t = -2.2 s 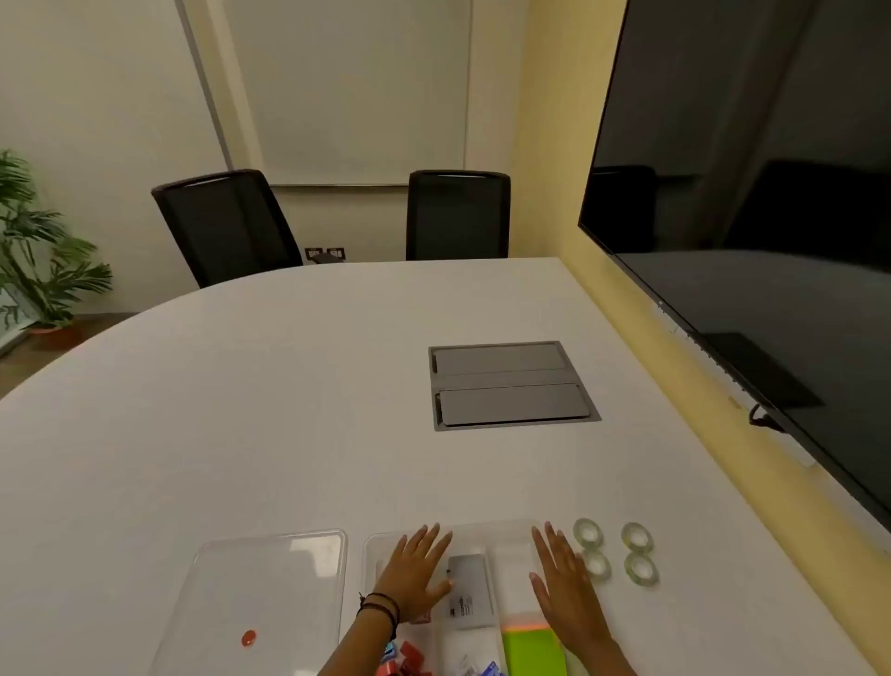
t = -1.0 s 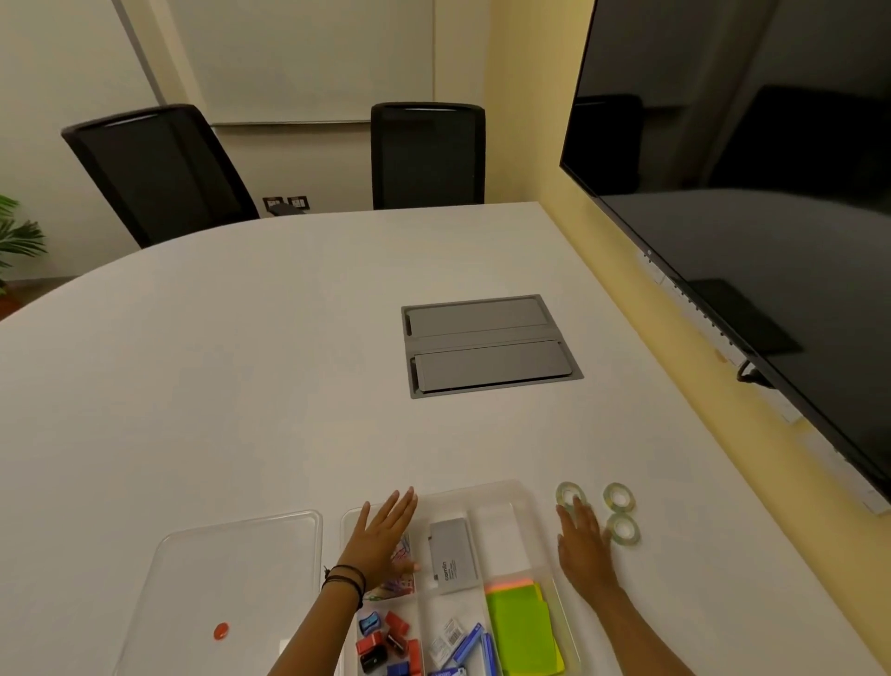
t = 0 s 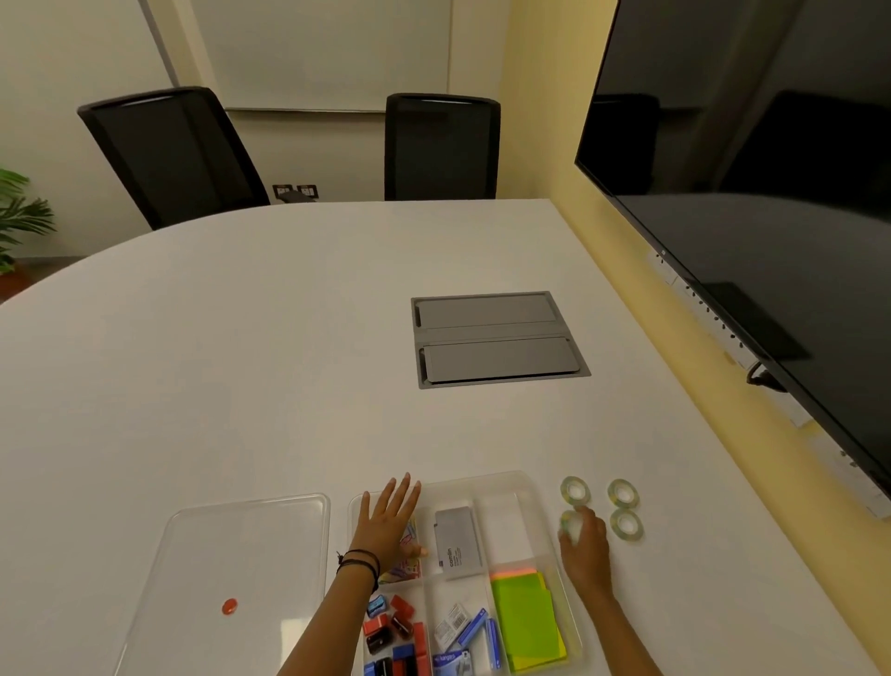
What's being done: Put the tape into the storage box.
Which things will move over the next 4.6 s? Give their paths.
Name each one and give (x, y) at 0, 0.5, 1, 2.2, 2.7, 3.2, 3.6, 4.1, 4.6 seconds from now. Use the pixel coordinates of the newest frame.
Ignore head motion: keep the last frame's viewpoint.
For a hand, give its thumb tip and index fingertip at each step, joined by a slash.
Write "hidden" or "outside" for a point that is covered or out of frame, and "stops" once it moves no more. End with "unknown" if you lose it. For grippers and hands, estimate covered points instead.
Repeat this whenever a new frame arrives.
clear tape roll: (571, 525) (498, 507) (492, 513) stops
clear tape roll: (575, 491) (575, 491) (575, 491) (571, 486) (575, 500) (576, 527) (521, 487) (502, 514) (511, 515)
left hand: (435, 566)/(406, 472) (436, 561)/(403, 469) (432, 564)/(405, 473) (431, 532)/(411, 476) (432, 536)/(414, 478) (432, 542)/(417, 479) stops
right hand: (563, 533)/(576, 510) (492, 505)/(497, 492) (482, 520)/(490, 499) (562, 485)/(569, 463) (573, 526)/(568, 490) (574, 543)/(571, 516) (518, 484)/(523, 475) (516, 528)/(494, 507) (551, 494)/(534, 491)

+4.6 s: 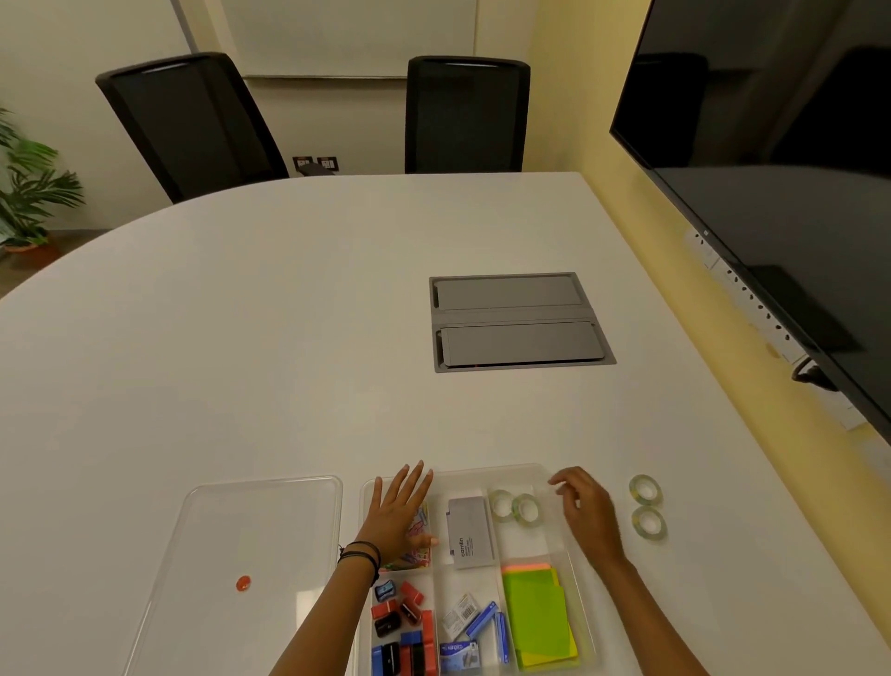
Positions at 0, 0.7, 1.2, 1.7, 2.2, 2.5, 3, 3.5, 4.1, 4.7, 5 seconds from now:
clear tape roll: (649, 523) (640, 519) (623, 523) (586, 510) (517, 527) (511, 531) (508, 540) stops
clear tape roll: (645, 489) (645, 489) (645, 489) (645, 489) (645, 489) (645, 489) (645, 489) (632, 499) (618, 510) (589, 535) (582, 507)
right hand: (569, 489)/(551, 485) (619, 544)/(616, 515) (623, 550)/(615, 517) (578, 501)/(590, 503) (505, 508)/(510, 514) (500, 541)/(506, 516) (515, 539)/(507, 517) (623, 478)/(631, 457) (614, 545)/(620, 524) (599, 555)/(585, 525) (581, 499)/(585, 493)

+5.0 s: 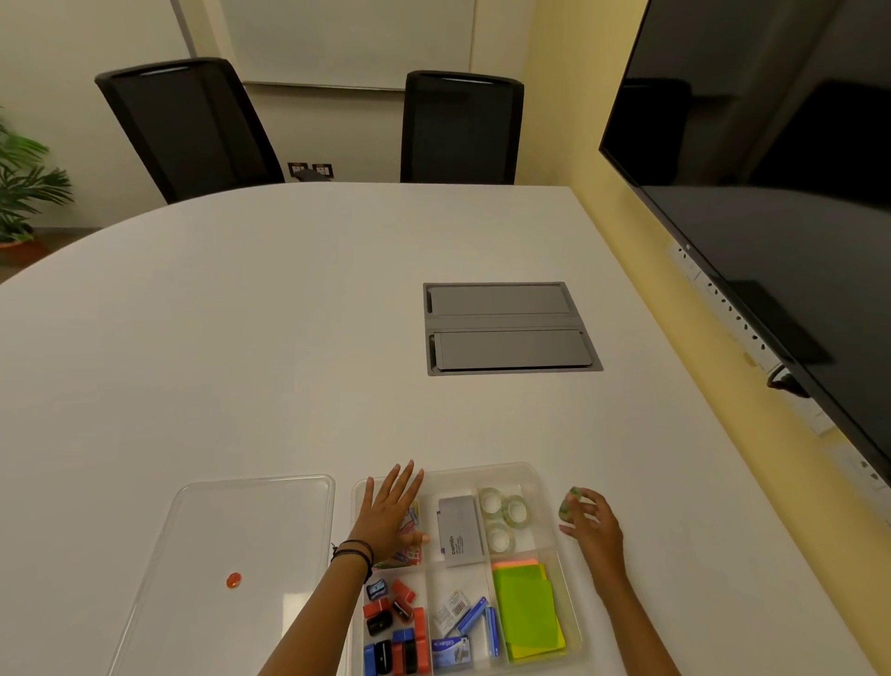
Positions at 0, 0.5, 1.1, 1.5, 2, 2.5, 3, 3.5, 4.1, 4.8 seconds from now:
clear tape roll: (515, 510) (515, 510) (506, 506) (501, 503) (497, 498) (487, 502) (487, 504) (490, 504) (499, 503) (499, 503)
clear tape roll: (569, 506) (509, 526) (511, 524) hidden hidden hidden hidden hidden (511, 535) (496, 538)
left hand: (434, 533)/(420, 467) (432, 535)/(421, 467) (437, 554)/(409, 458) (436, 552)/(409, 454) (439, 545)/(405, 456) (438, 548)/(404, 456) (440, 546)/(405, 455) (440, 545)/(404, 456) (432, 525)/(407, 460) (431, 551)/(411, 458)
right hand: (569, 498)/(572, 492) (501, 535)/(506, 512) (509, 521)/(504, 503) (500, 514)/(495, 493) (504, 507)/(498, 478) (491, 510)/(479, 491) (497, 515)/(486, 494) (502, 513)/(488, 491) (519, 514)/(517, 503) (502, 536)/(488, 531)

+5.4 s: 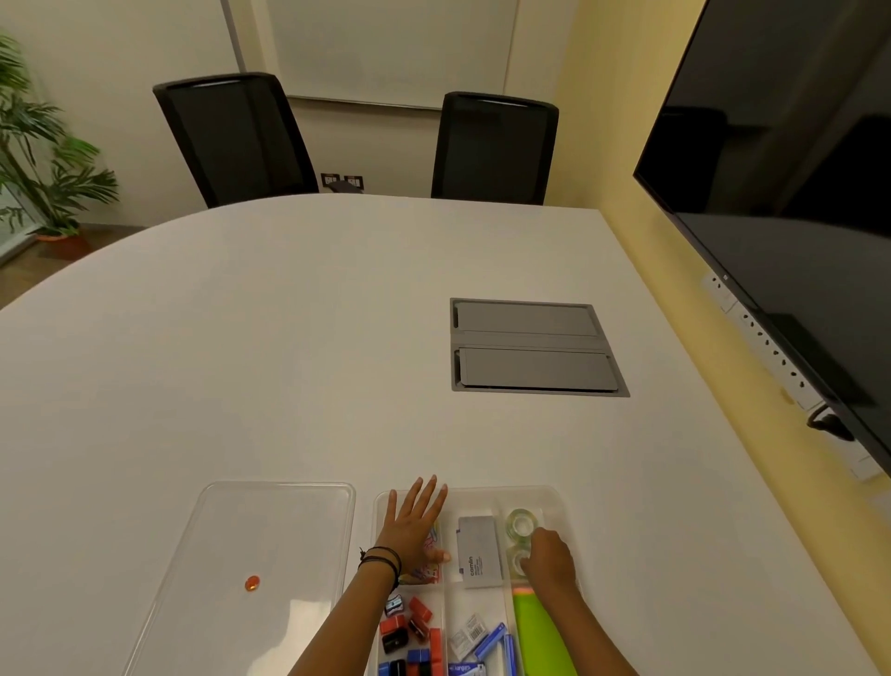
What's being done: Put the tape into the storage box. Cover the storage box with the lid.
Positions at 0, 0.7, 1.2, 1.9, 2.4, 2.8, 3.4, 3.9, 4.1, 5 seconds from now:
left hand: (453, 542)/(429, 471) (454, 567)/(426, 470) (452, 547)/(427, 472) (449, 547)/(449, 479) (433, 522)/(437, 486) (353, 561)/(348, 520) (195, 674)/(178, 637) outside outside outside
right hand: (525, 555)/(525, 556) (540, 544)/(537, 552) (539, 543)/(533, 552) (533, 551)/(535, 540) (520, 544)/(507, 538) (465, 548)/(449, 545) (327, 618)/(308, 621) outside/(306, 667) outside/(305, 673) outside/(319, 665)

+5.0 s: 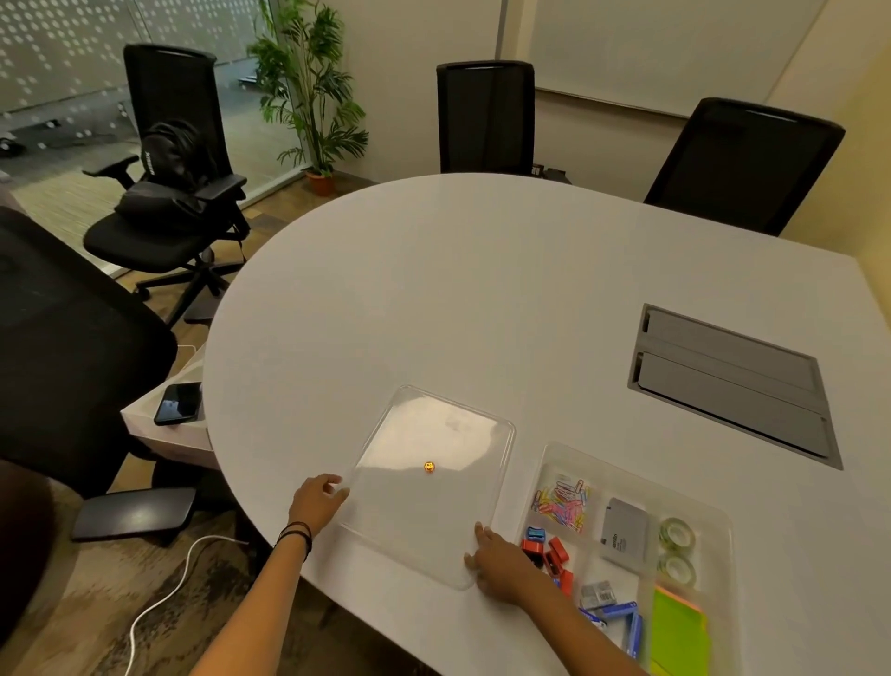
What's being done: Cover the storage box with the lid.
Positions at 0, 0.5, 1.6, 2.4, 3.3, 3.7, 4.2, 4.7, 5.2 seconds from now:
clear plastic lid with red dot: (429, 470) (428, 458) (494, 452) (627, 487) (631, 539) (628, 550) (616, 549) stops
left hand: (347, 491)/(339, 484) (340, 456)/(341, 456) (407, 365)/(419, 363) (552, 342)/(566, 339) (549, 448)/(545, 427) (548, 465)/(544, 451) (543, 465)/(539, 450) stops
right hand: (482, 566)/(469, 548) (474, 527)/(463, 516) (638, 451)/(643, 417) (847, 498)/(799, 479) (774, 553)/(775, 556) (757, 567)/(760, 570) (735, 568)/(736, 563) (729, 568)/(728, 565) (729, 571)/(728, 568)

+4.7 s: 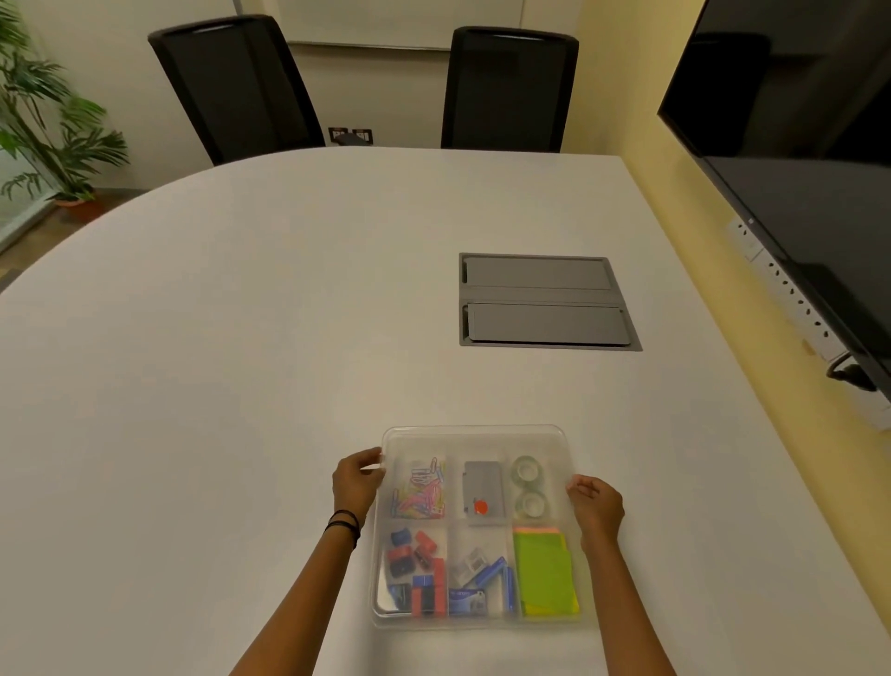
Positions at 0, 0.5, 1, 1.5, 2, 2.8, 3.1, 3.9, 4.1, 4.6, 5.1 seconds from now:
left hand: (381, 471)/(381, 453) (384, 466)/(380, 455) (384, 460)/(380, 452) (389, 427)/(388, 440) (391, 431)/(390, 445) (392, 430)/(393, 449) (390, 424)/(387, 438) (404, 419)/(399, 430) (404, 419)/(398, 429) (392, 418)/(390, 421) (380, 454)/(381, 454)
right hand: (570, 487)/(570, 484) (571, 490)/(571, 486) (577, 476)/(579, 475) (562, 436)/(556, 449) (561, 426)/(560, 446) (560, 426)/(557, 445) (557, 420)/(555, 438) (540, 420)/(546, 442) (543, 422)/(547, 439) (564, 464)/(563, 465) (563, 452)/(559, 456)

